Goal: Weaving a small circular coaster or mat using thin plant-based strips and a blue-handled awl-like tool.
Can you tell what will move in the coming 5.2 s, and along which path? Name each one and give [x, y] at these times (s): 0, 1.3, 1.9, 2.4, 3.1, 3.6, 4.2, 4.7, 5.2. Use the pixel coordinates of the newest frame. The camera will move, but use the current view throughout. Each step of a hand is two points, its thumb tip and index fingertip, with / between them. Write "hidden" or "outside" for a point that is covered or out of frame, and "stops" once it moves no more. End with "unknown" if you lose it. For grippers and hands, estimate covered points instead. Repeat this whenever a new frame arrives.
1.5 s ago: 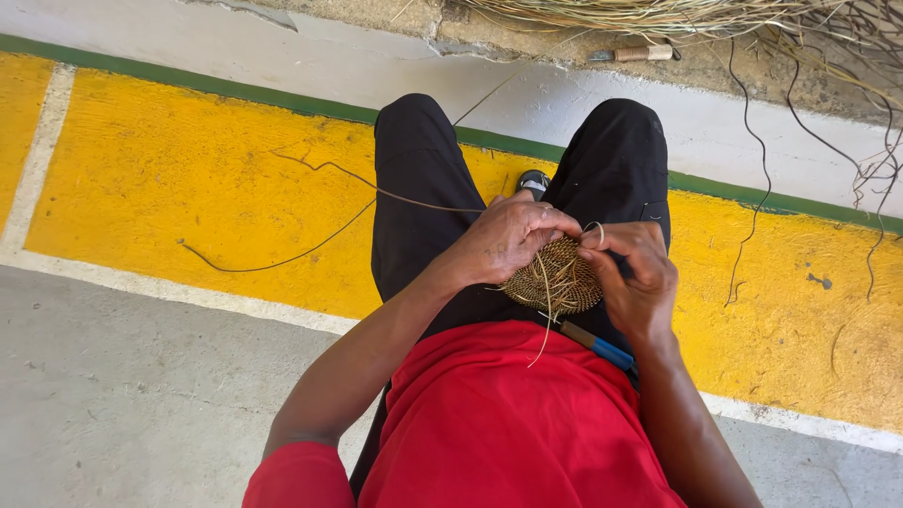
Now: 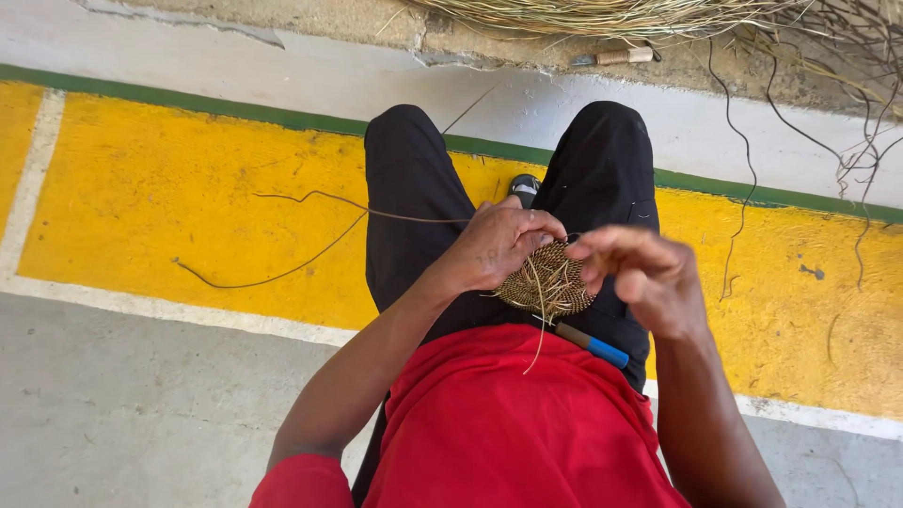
thin pale weaving strip: [576, 237] [575, 244] [573, 223] [572, 208] [559, 229] [560, 256] [564, 235] [566, 238] [562, 254]
right hand: [613, 256]/[595, 248] [567, 257]/[572, 249] [587, 209]/[583, 204] [587, 194]/[583, 192] [562, 197]/[579, 219] [566, 282]/[563, 270] [561, 253]/[568, 243] [560, 254]/[571, 246] [573, 250]/[574, 240]

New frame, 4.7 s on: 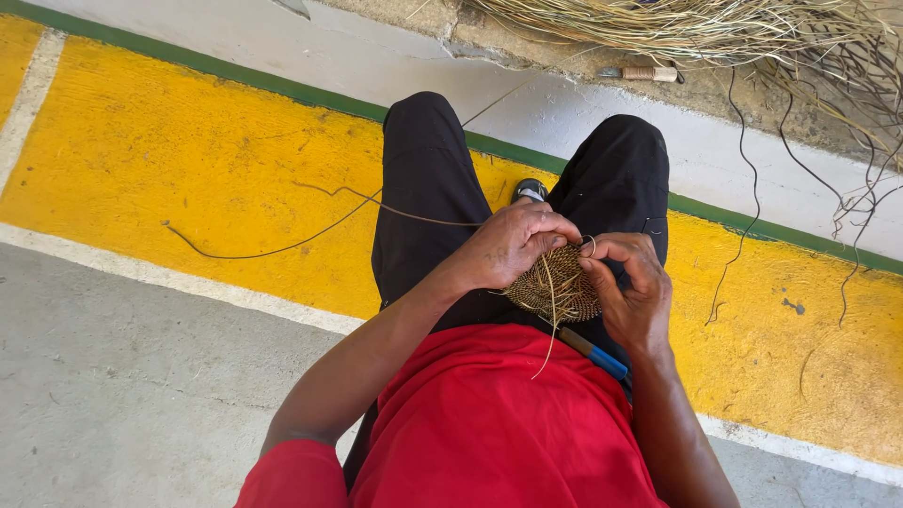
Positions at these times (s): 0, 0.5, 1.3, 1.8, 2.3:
round woven coaster: [555, 285] [563, 288] [567, 293] [557, 273] [546, 303]
thin pale weaving strip: [591, 243] [581, 259] [577, 241] [571, 214] [571, 214]
left hand: [564, 242]/[576, 238] [563, 246]/[576, 244] [567, 251]/[559, 250] [548, 237]/[550, 240] [534, 287]/[537, 275]
right hand: [580, 259]/[592, 251] [590, 256]/[592, 246] [577, 210]/[586, 228] [606, 247]/[595, 256] [565, 324]/[566, 312]

